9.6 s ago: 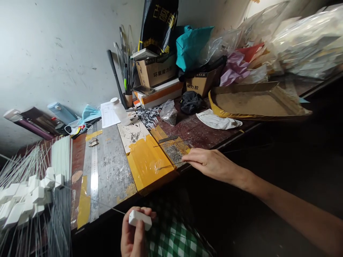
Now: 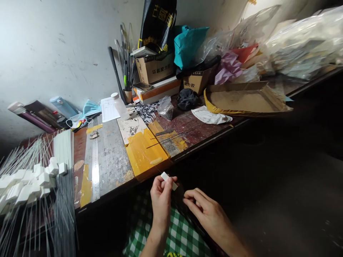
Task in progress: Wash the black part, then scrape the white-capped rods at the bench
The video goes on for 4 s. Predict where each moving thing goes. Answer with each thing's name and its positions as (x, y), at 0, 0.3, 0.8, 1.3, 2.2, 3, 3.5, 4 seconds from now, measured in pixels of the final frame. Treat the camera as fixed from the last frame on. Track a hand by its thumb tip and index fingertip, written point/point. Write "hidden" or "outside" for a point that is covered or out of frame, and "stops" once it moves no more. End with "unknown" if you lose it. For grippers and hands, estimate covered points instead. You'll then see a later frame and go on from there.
left hand: (171, 178)/(172, 180) (168, 173)/(169, 176) (169, 171)/(169, 178) (169, 171)/(169, 178) (169, 172)/(169, 180) (162, 174)/(164, 180) (167, 171)/(166, 179) (169, 173)/(169, 181)
right hand: (186, 198)/(184, 200) (185, 194)/(180, 196) (188, 192)/(184, 193) (189, 192)/(186, 194) (190, 192)/(187, 196) (199, 208)/(194, 212) (197, 201)/(190, 202) (194, 198)/(190, 200)

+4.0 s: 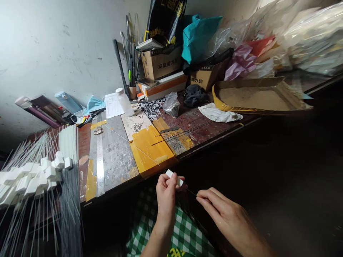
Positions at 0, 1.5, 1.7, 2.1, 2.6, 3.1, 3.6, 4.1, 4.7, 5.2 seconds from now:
thin rod with white block: (174, 178) (170, 172) (169, 171) (168, 174) (168, 173) (168, 174) (170, 174) (178, 171) (235, 190) (214, 188)
left hand: (175, 172)/(174, 180) (170, 166)/(171, 173) (170, 167)/(171, 173) (168, 170)/(169, 176) (169, 169)/(170, 174) (170, 171)/(171, 175) (169, 171)/(173, 172) (178, 169)/(181, 166) (232, 192)/(235, 190) (216, 190)/(214, 183)
right hand: (201, 198)/(197, 200) (193, 189)/(190, 193) (191, 191)/(187, 190) (198, 201)/(191, 203) (202, 204)/(198, 205) (197, 201)/(193, 199) (201, 204)/(195, 206) (208, 205)/(204, 210) (292, 150)/(265, 145) (247, 165)/(237, 162)

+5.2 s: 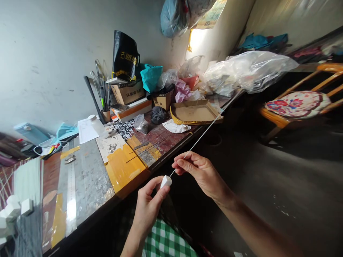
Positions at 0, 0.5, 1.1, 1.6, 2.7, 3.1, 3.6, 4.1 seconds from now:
thin rod with white block: (166, 183) (182, 185) (175, 183) (171, 184) (149, 183) (146, 182) stops
left hand: (168, 185)/(170, 181) (199, 231)/(197, 215) (172, 184)/(173, 176) (170, 182)/(172, 176) (145, 181)/(146, 175) (141, 180)/(144, 177) (141, 180)/(145, 180) (139, 179)/(143, 180)
right hand: (177, 161)/(174, 160) (201, 160)/(199, 158) (190, 181)/(188, 188) (153, 164)/(154, 168) (151, 174)/(154, 178) (169, 192)/(168, 195) (165, 189)/(162, 193) (162, 188)/(159, 190)

